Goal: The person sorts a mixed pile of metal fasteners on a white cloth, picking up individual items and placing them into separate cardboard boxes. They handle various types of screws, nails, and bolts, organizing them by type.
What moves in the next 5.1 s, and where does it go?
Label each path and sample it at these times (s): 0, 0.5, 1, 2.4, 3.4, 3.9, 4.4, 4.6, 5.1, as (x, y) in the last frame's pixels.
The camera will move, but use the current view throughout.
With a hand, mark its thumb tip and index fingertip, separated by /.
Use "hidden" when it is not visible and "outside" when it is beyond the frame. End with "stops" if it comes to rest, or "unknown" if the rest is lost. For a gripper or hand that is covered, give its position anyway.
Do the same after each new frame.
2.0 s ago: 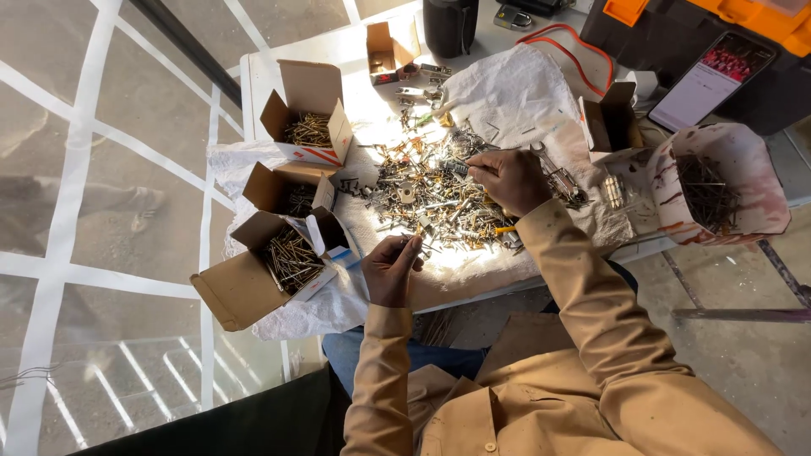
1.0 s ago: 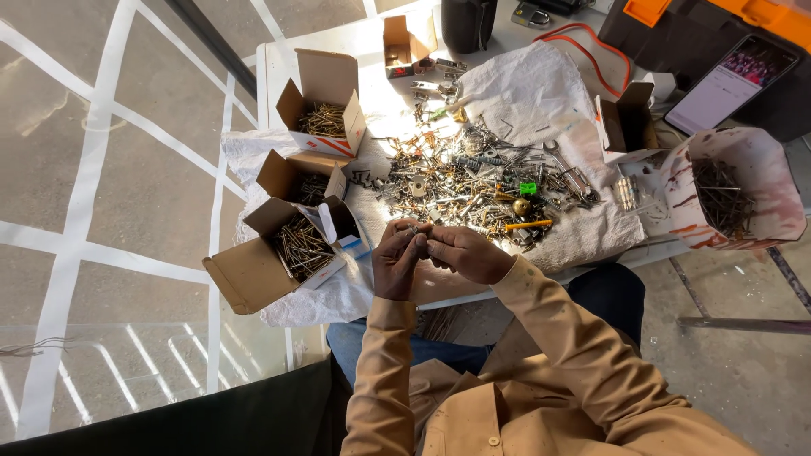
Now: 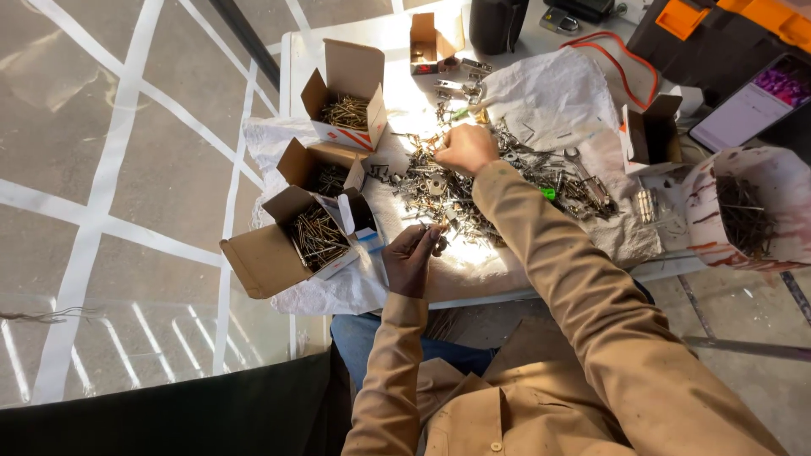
left hand: (441, 226)/(441, 226) (432, 223)/(433, 227) (435, 222)/(434, 224) (462, 238)/(461, 244) (466, 240)/(462, 246) (463, 238)/(461, 248) stops
right hand: (439, 159)/(449, 163) (448, 190)/(441, 186) (435, 236)/(434, 220) (563, 226)/(546, 245) (474, 233)/(472, 218) (509, 174)/(507, 160) (509, 230)/(505, 215) (518, 194)/(515, 185) (499, 223)/(493, 217)

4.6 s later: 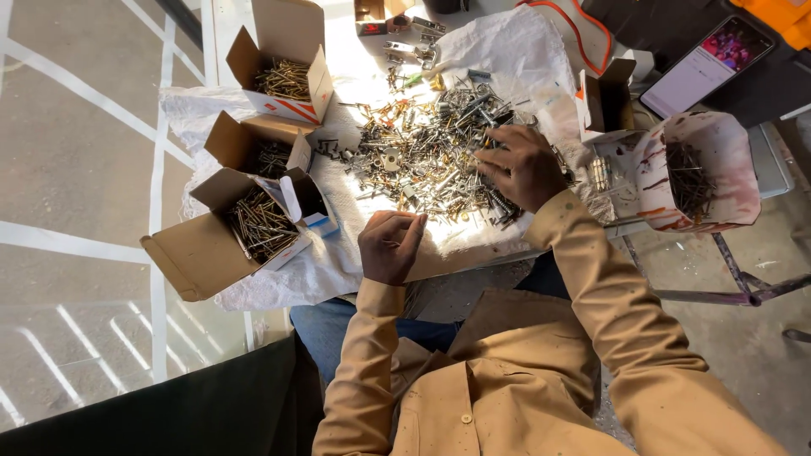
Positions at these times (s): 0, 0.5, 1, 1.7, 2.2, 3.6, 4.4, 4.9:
left hand: (426, 214)/(423, 225) (425, 213)/(423, 225) (425, 216)/(422, 227) (423, 213)/(421, 226) (423, 215)/(421, 227) (460, 253)/(469, 245) (457, 256)/(465, 247) (455, 252)/(456, 243)
right hand: (481, 164)/(477, 154) (462, 196)/(456, 191) (462, 148)/(462, 143) (472, 157)/(470, 153) (487, 219)/(487, 205) (509, 225)/(513, 219) (589, 186)/(587, 179) (602, 210)/(606, 240)

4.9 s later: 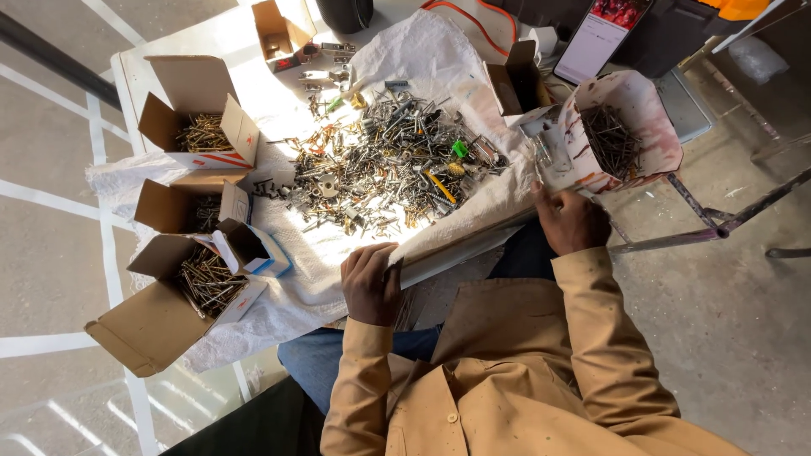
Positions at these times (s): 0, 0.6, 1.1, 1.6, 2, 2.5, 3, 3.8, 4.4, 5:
yellow stick: (441, 186) (441, 186) (441, 186) (437, 179) (417, 181) (397, 189) stops
left hand: (402, 258)/(401, 249) (388, 244)/(387, 247) (417, 278)/(415, 278) (431, 285)/(419, 280) (428, 284)/(418, 279) (426, 286)/(415, 279) (394, 250)/(393, 251) (397, 250)/(396, 252) stops
right hand: (534, 185)/(549, 211) (491, 140)/(500, 155) (541, 196)/(546, 201) (444, 188)/(459, 189) (410, 198)/(427, 200) (461, 183)/(469, 186) (454, 187)/(449, 175) (450, 174)/(444, 171) (490, 164)/(480, 167) (515, 152)/(507, 146)

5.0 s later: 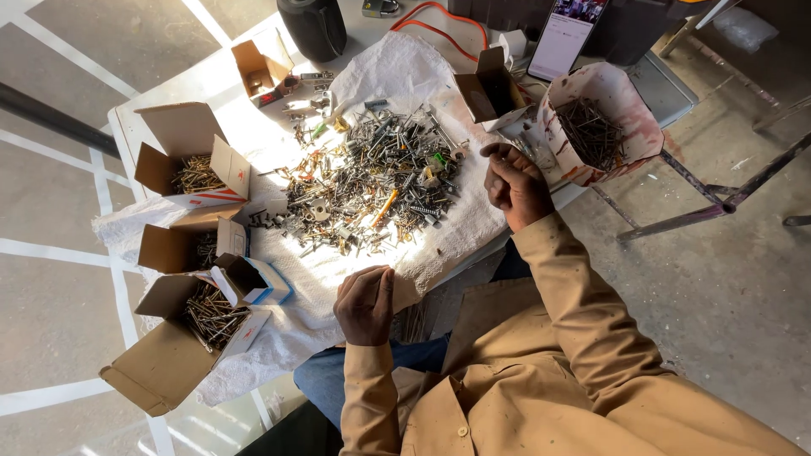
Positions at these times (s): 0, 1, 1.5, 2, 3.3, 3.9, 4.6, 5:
left hand: (391, 269)/(391, 270) (390, 270)/(390, 271) (389, 270)/(389, 272) (379, 258)/(398, 252) (381, 298)/(403, 280) (379, 296)/(401, 307) stops
right hand: (491, 157)/(483, 153) (495, 173)/(490, 180) (445, 182)/(451, 173) (386, 249)/(383, 257) (393, 276)/(390, 268) (399, 233)/(389, 227) (393, 217)/(390, 216) (397, 205)/(399, 198)

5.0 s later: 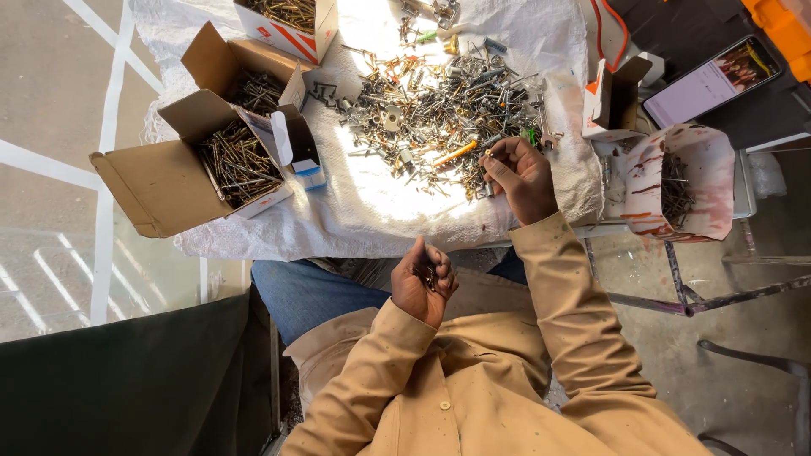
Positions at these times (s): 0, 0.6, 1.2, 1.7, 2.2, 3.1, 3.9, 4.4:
left hand: (420, 236)/(438, 257) (414, 238)/(441, 247) (409, 234)/(425, 265) (417, 239)/(427, 270) (401, 240)/(428, 236) (404, 239)/(420, 263) (400, 240)/(428, 253) (398, 241)/(424, 248)
right hand: (487, 160)/(491, 154) (491, 163)/(493, 159) (474, 154)/(472, 145) (472, 188)/(475, 180) (481, 187)/(482, 185) (508, 175)/(512, 165) (530, 157)/(526, 153) (468, 208)/(470, 201)

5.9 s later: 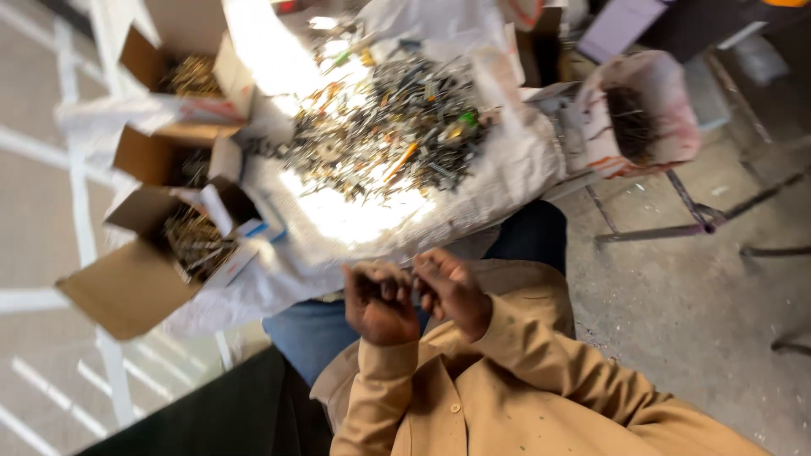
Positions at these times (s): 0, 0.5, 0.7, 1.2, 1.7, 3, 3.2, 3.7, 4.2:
left hand: (337, 270)/(378, 278) (444, 271)/(456, 287) (443, 276)/(446, 308) (348, 224)/(360, 249) (363, 215)/(364, 246) (354, 217)/(354, 247) (354, 217)/(350, 250) (356, 217)/(358, 245) (354, 217)/(356, 245)
right hand: (418, 259)/(414, 273) (430, 288)/(426, 279) (439, 297)/(418, 279) (543, 106)/(535, 126) (555, 33)/(559, 38) (539, 112)/(535, 72) (537, 122)/(531, 59) (443, 187)/(445, 175) (430, 180)/(436, 173)

